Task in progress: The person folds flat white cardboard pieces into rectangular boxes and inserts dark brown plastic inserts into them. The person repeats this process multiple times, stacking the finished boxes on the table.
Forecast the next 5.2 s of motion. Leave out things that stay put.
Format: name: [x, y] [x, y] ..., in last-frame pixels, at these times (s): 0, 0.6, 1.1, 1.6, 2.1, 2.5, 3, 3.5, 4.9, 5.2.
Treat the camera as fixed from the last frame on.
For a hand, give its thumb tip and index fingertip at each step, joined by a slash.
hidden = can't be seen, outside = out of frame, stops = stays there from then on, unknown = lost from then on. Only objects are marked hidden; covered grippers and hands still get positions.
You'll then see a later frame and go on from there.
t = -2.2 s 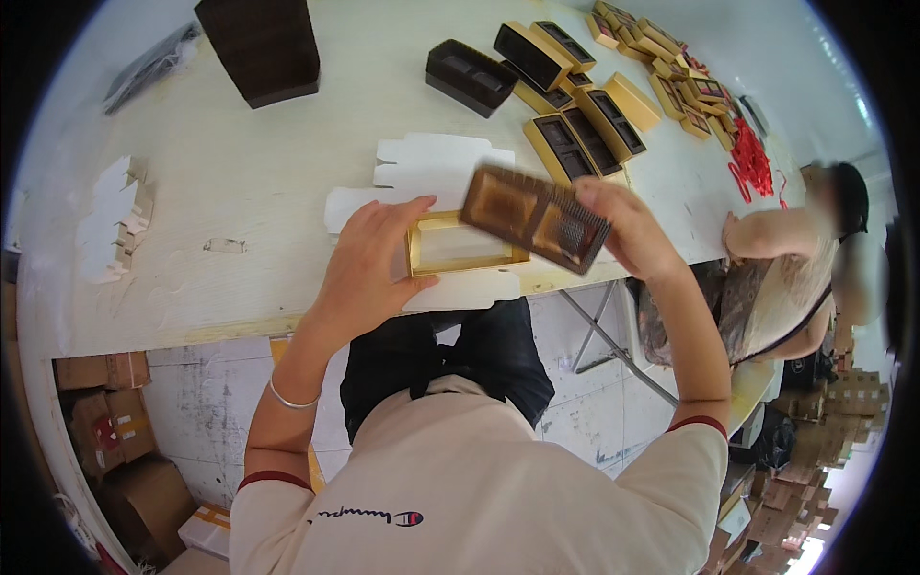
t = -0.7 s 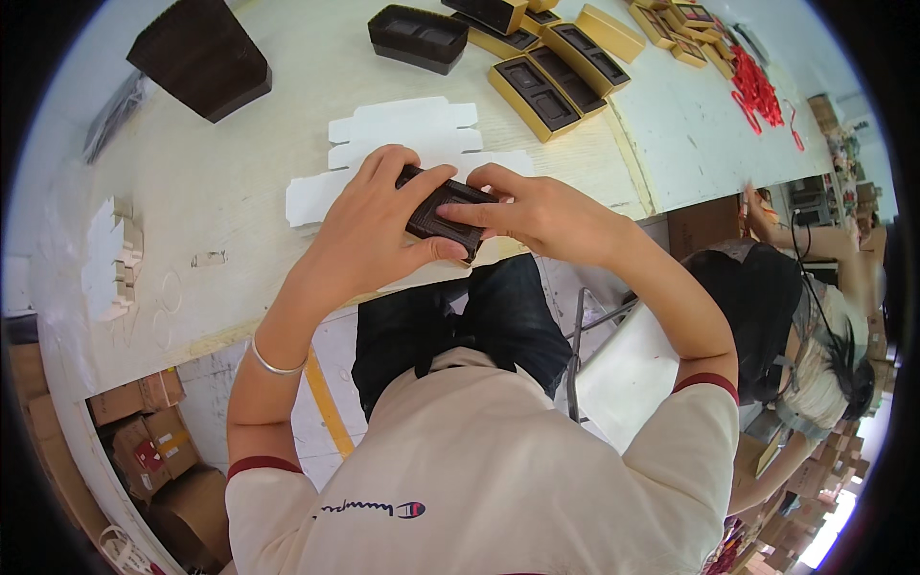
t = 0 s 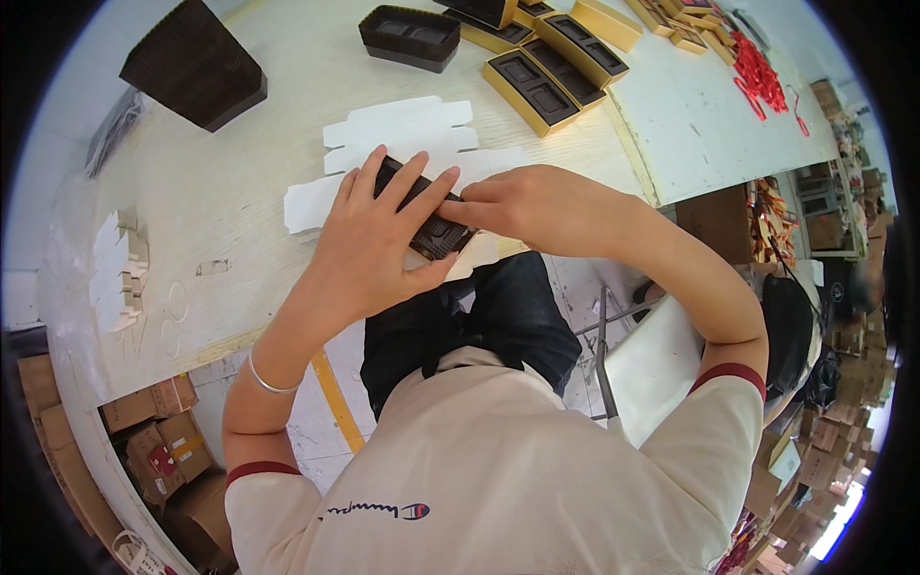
gold cardboard box: [424, 213] [412, 216] [520, 85] [545, 51] stops
dark brown plastic insert: [424, 208] [411, 212] [532, 76] [550, 44] stops
white and gold folding box: hidden hidden [407, 191] [403, 184] [397, 184] [394, 182] [397, 183] [398, 141] [397, 185] [396, 179]
left hand: [445, 254]/[453, 176] [454, 274]/[439, 177] [403, 274]/[370, 211] [425, 270]/[389, 218] [400, 269]/[383, 235] [388, 204]/[378, 194] [408, 247]/[394, 235] [393, 211]/[364, 162] [410, 253]/[400, 235] [397, 232]/[393, 228]
right hand: [496, 230]/[448, 207] [453, 310]/[446, 218] [553, 136]/[558, 84] [452, 268]/[434, 221] [466, 215]/[463, 204] [466, 221]/[445, 194] [473, 227]/[452, 206] [449, 171]/[454, 166] [454, 238]/[433, 219] [446, 206]/[426, 199]

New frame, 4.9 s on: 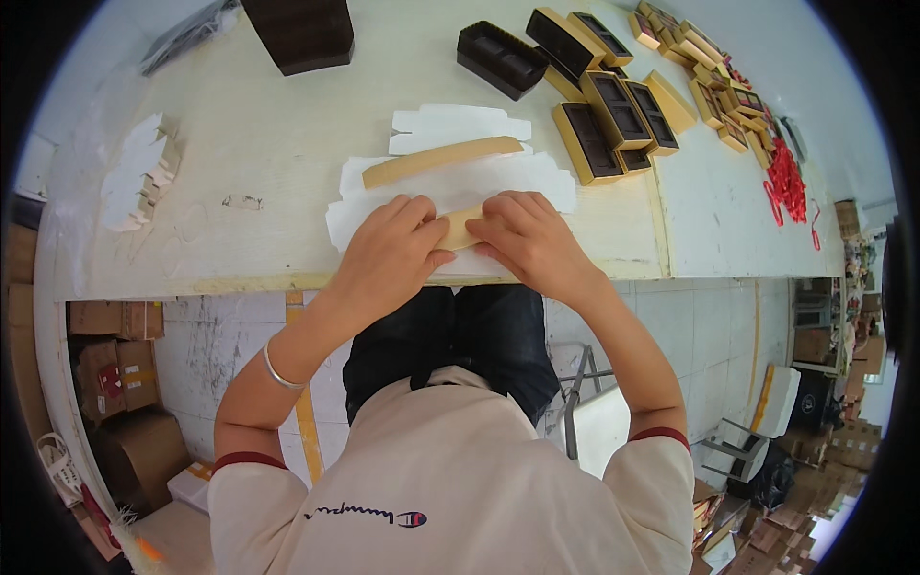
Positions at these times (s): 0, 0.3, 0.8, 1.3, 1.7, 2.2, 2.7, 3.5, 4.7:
white and gold folding box: [454, 187] [452, 182] [444, 208] [469, 229] [474, 229] [469, 223] [470, 222] [452, 214] [450, 209]
left hand: [443, 253]/[440, 233] [436, 230]/[434, 225] [383, 181]/[395, 140] [422, 285]/[453, 238] [425, 280]/[452, 250] [451, 302]/[443, 275] [481, 286]/[477, 261] [460, 250]/[452, 235] [456, 271]/[454, 262]
right hand: [487, 251]/[475, 228] [487, 221]/[471, 209] [495, 218]/[482, 215] [521, 260]/[504, 249] [519, 262]/[504, 251] [504, 283]/[498, 274] [481, 281]/[484, 253] [479, 275]/[482, 264] [473, 273]/[470, 258]

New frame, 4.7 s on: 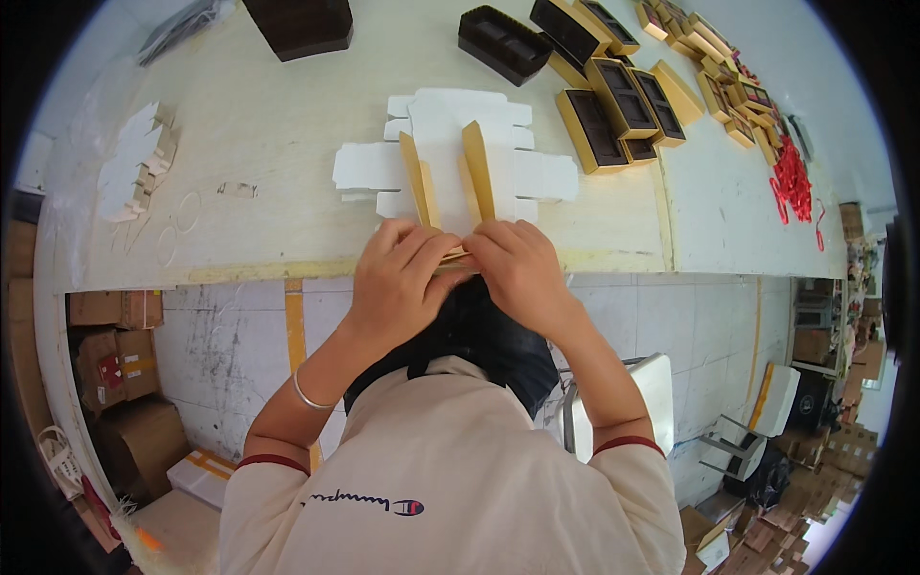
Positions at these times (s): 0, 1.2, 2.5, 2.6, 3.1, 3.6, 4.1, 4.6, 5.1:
white and gold folding box: [448, 194] [461, 201] [459, 190] [462, 189] [461, 181] [460, 176] [456, 172] [483, 176] [479, 174]
dark brown plastic insert: [506, 40] [506, 40] [506, 40] [506, 40] [506, 40] [506, 40] [506, 40] [504, 63] [556, 52]
left hand: [454, 258]/[453, 249] [435, 241]/[451, 213] [466, 252]/[453, 248] [468, 252]/[454, 249] [462, 224]/[462, 193] [468, 243]/[456, 236] [432, 229]/[474, 159] [450, 228]/[450, 159] [437, 227]/[443, 161]
right hand: [472, 261]/[470, 245] [517, 223]/[503, 206] [511, 289]/[484, 260] [502, 292]/[481, 265] [476, 229]/[492, 207] [482, 248]/[477, 239] [520, 195]/[515, 161] [510, 103]/[512, 98] [585, 93]/[588, 97]

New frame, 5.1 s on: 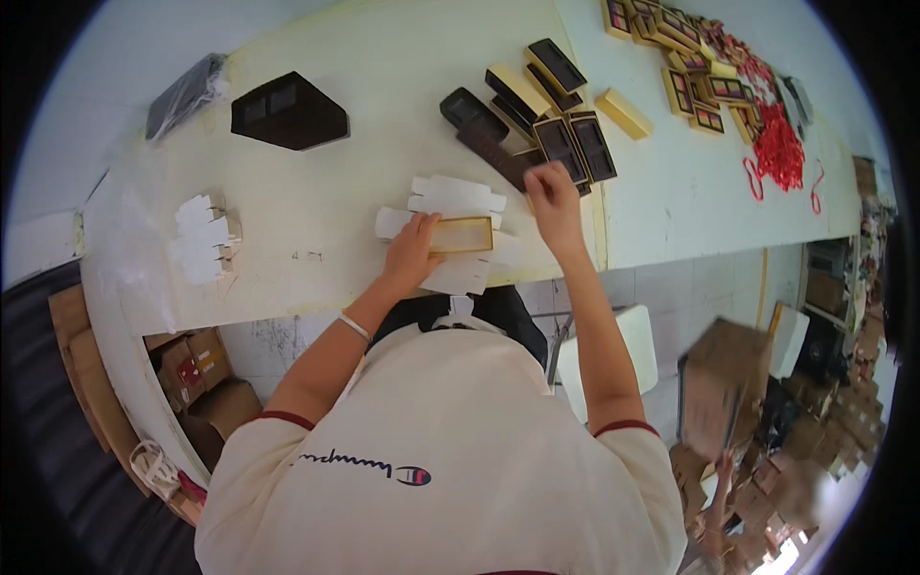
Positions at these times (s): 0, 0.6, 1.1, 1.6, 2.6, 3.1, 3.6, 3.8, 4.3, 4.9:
white and gold folding box: [460, 234] [467, 251] [466, 246] [466, 249] [532, 219] [613, 116] stops
dark brown plastic insert: [497, 155] [466, 246] [464, 242] [461, 244] [536, 214] [591, 113] stops
white and gold folding box: [451, 223] [451, 223] [451, 223] [451, 223] [451, 223] [448, 236] [443, 198] [457, 206] [459, 204] [452, 211]
left hand: [440, 262]/[437, 220] [442, 262]/[460, 224] [442, 261]/[453, 218] [460, 271]/[453, 213] [507, 248]/[493, 184] [432, 290]/[407, 243] [418, 252]/[420, 222] [438, 252]/[438, 227] [434, 221]/[427, 223] [432, 244]/[429, 239]
right hand: [521, 182]/[523, 184] [493, 232]/[499, 242] [493, 246]/[503, 231] [482, 257]/[490, 235] [571, 211]/[570, 203] [467, 298]/[465, 256] [444, 253]/[448, 227] [459, 259]/[465, 239] [459, 243]/[465, 226] [466, 255]/[460, 242]

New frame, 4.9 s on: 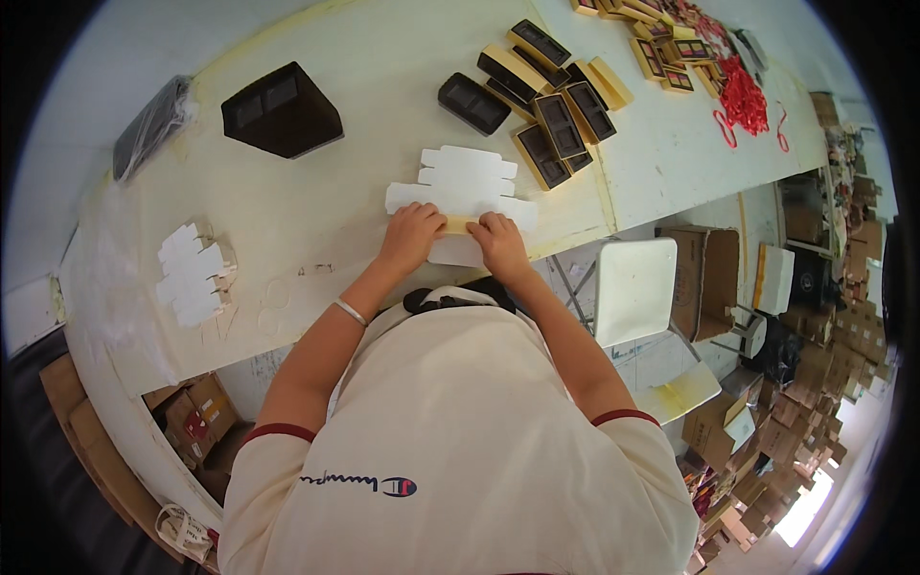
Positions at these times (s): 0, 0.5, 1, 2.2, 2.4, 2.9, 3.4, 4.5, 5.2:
white and gold folding box: [461, 194] [469, 183] [454, 219] [459, 193] [460, 189] [463, 199] [460, 205] [460, 195] [462, 188]
left hand: [445, 232]/[440, 227] [448, 212]/[430, 192] [446, 198]/[446, 184] [448, 222]/[450, 211] [447, 211]/[445, 203] [429, 199]/[439, 181] [431, 239]/[446, 230] [464, 236]/[453, 231] [459, 223]/[453, 215]
right hand: [480, 238]/[471, 226] [477, 220]/[472, 216] [507, 239]/[494, 216] [477, 221]/[473, 210] [479, 208]/[472, 198] [479, 222]/[472, 209] [471, 252]/[464, 242] [481, 254]/[460, 223] [471, 232]/[477, 210]

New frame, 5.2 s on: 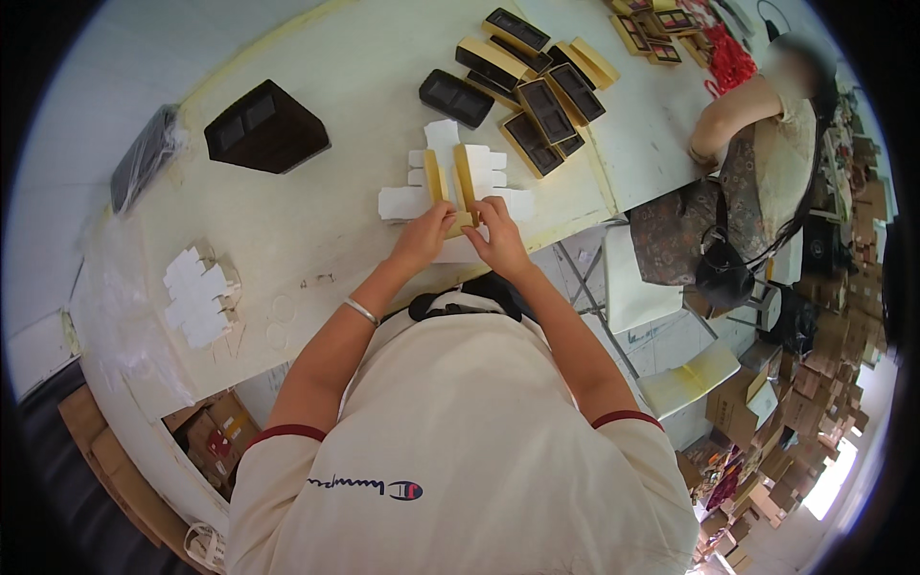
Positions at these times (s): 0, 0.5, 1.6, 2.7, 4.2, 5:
left hand: [455, 220]/[449, 212] [455, 230]/[453, 201] [446, 228]/[449, 225] [448, 243]/[446, 228] [448, 229]/[445, 230] [439, 223]/[443, 199]
right hand: [468, 228]/[471, 204] [467, 226]/[470, 213] [463, 230]/[463, 222] [480, 226]/[468, 208] [468, 241]/[463, 230] [462, 230]/[452, 208]

